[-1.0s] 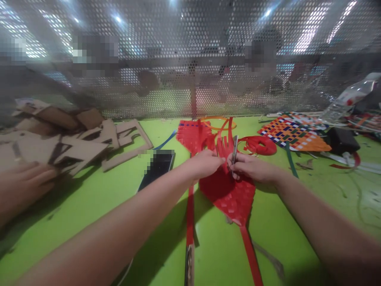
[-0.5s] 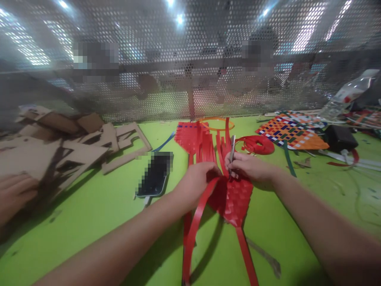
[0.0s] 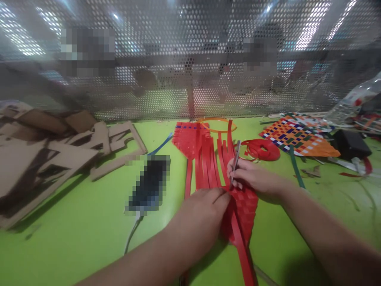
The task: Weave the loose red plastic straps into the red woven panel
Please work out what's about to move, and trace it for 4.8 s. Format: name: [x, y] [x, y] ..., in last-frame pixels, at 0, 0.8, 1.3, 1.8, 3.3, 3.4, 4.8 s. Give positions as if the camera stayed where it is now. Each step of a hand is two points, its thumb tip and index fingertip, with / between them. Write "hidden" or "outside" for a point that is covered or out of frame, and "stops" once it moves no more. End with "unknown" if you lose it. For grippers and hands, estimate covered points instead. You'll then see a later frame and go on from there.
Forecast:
metal tweezers: [235, 164] [230, 162] [229, 163] [228, 163] stops
left hand: [214, 213]/[230, 202] [231, 215]/[232, 202] [231, 218]/[233, 200] [230, 219]/[233, 198] [231, 211]/[232, 198] [231, 212]/[232, 198] [231, 217]/[233, 198]
right hand: [229, 177]/[230, 174] [225, 175]/[222, 176] [224, 176]/[226, 179] [223, 175]/[227, 181] [222, 172]/[226, 178] [222, 172]/[225, 177] [221, 170]/[224, 175]

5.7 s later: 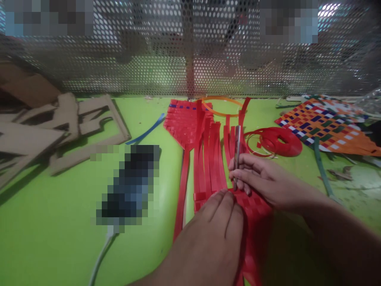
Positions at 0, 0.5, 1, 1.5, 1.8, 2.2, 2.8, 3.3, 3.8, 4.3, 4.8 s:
left hand: [237, 235]/[243, 206] [239, 234]/[243, 204] [240, 231]/[240, 205] [242, 229]/[241, 205] [241, 232]/[241, 205] [240, 231]/[241, 204] [240, 233]/[241, 204] [240, 232]/[241, 204] [239, 234]/[242, 205] [241, 234]/[242, 205] [240, 231]/[242, 205]

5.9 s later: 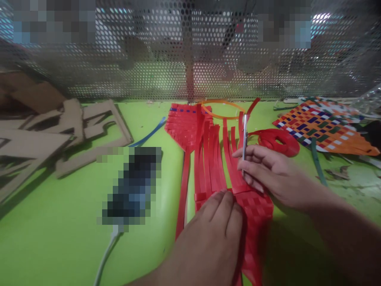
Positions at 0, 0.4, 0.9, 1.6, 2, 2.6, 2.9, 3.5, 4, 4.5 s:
metal tweezers: [245, 146] [251, 157] [242, 164] [240, 167] [240, 167] [241, 168] [241, 167] [242, 167] [241, 167] [238, 166]
left hand: [243, 231]/[241, 205] [244, 233]/[241, 204] [242, 233]/[240, 205] [243, 238]/[241, 202] [242, 232]/[241, 201] [242, 234]/[242, 200] [241, 233]/[243, 200] [242, 230]/[242, 201] [240, 232]/[240, 202] [237, 226]/[240, 198]
right hand: [240, 161]/[238, 162] [261, 159]/[257, 156] [243, 181]/[243, 193] [238, 190]/[244, 195] [240, 185]/[239, 196] [242, 188]/[252, 200] [242, 188]/[250, 200] [240, 190]/[253, 199] [241, 186]/[246, 196] [240, 190]/[239, 194]

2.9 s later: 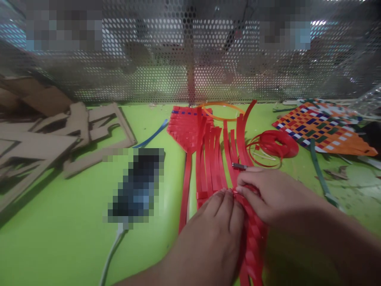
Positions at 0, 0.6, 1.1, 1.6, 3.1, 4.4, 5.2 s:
metal tweezers: [241, 168] [242, 167] [241, 167] [238, 166] [238, 167] [238, 167] [255, 145]
left hand: [241, 231]/[243, 200] [242, 229]/[243, 200] [240, 230]/[241, 201] [238, 224]/[240, 198] [236, 224]/[239, 199] [236, 228]/[239, 197] [238, 231]/[241, 200]
right hand: [242, 188]/[251, 199] [240, 190]/[253, 198] [241, 186]/[246, 196] [240, 190]/[240, 194] [241, 189]/[239, 196] [244, 176]/[240, 180] [265, 154]/[261, 153]

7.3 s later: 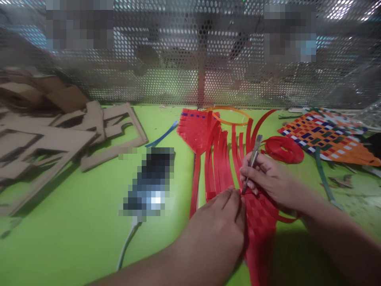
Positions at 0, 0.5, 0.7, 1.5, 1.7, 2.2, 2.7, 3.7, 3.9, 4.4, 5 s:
metal tweezers: [251, 164] [253, 162] [254, 162] [249, 164] [251, 163] [251, 163] [251, 164] [252, 163] [250, 165] [279, 142] hidden
left hand: [243, 227]/[245, 203] [241, 227]/[245, 202] [243, 229]/[244, 207] [247, 235]/[244, 213] [244, 233]/[245, 210] [244, 233]/[247, 210] [243, 233]/[246, 210] [243, 233]/[245, 210] [243, 233]/[246, 210] [245, 235]/[245, 210] [240, 234]/[246, 207]
right hand: [240, 167]/[244, 172] [241, 166]/[245, 169] [243, 164]/[246, 168] [237, 166]/[243, 173] [239, 164]/[243, 172] [239, 164]/[244, 171] [239, 165]/[244, 171] [240, 165]/[244, 171] [238, 166]/[244, 173] [266, 156]/[267, 155] [246, 190]/[257, 200]

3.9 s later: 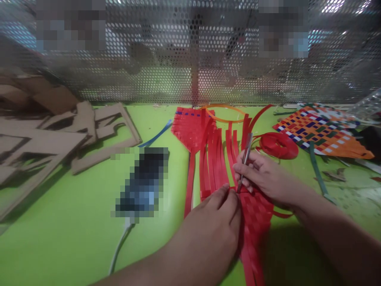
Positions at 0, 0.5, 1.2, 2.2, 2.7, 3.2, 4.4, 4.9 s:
metal tweezers: [245, 162] [273, 138] hidden hidden hidden hidden hidden hidden
left hand: [238, 230]/[241, 207] [240, 232]/[241, 207] [235, 231]/[242, 204] [209, 205]/[227, 189] [206, 206]/[222, 192] [202, 201]/[218, 194] [220, 194]/[220, 192] [223, 196]/[226, 193]
right hand: [232, 164]/[238, 170] [260, 152]/[261, 152] [241, 187]/[251, 196] [241, 196]/[233, 194] [236, 181]/[238, 179] [237, 185]/[235, 191] [247, 189]/[240, 191] [243, 191]/[241, 191]

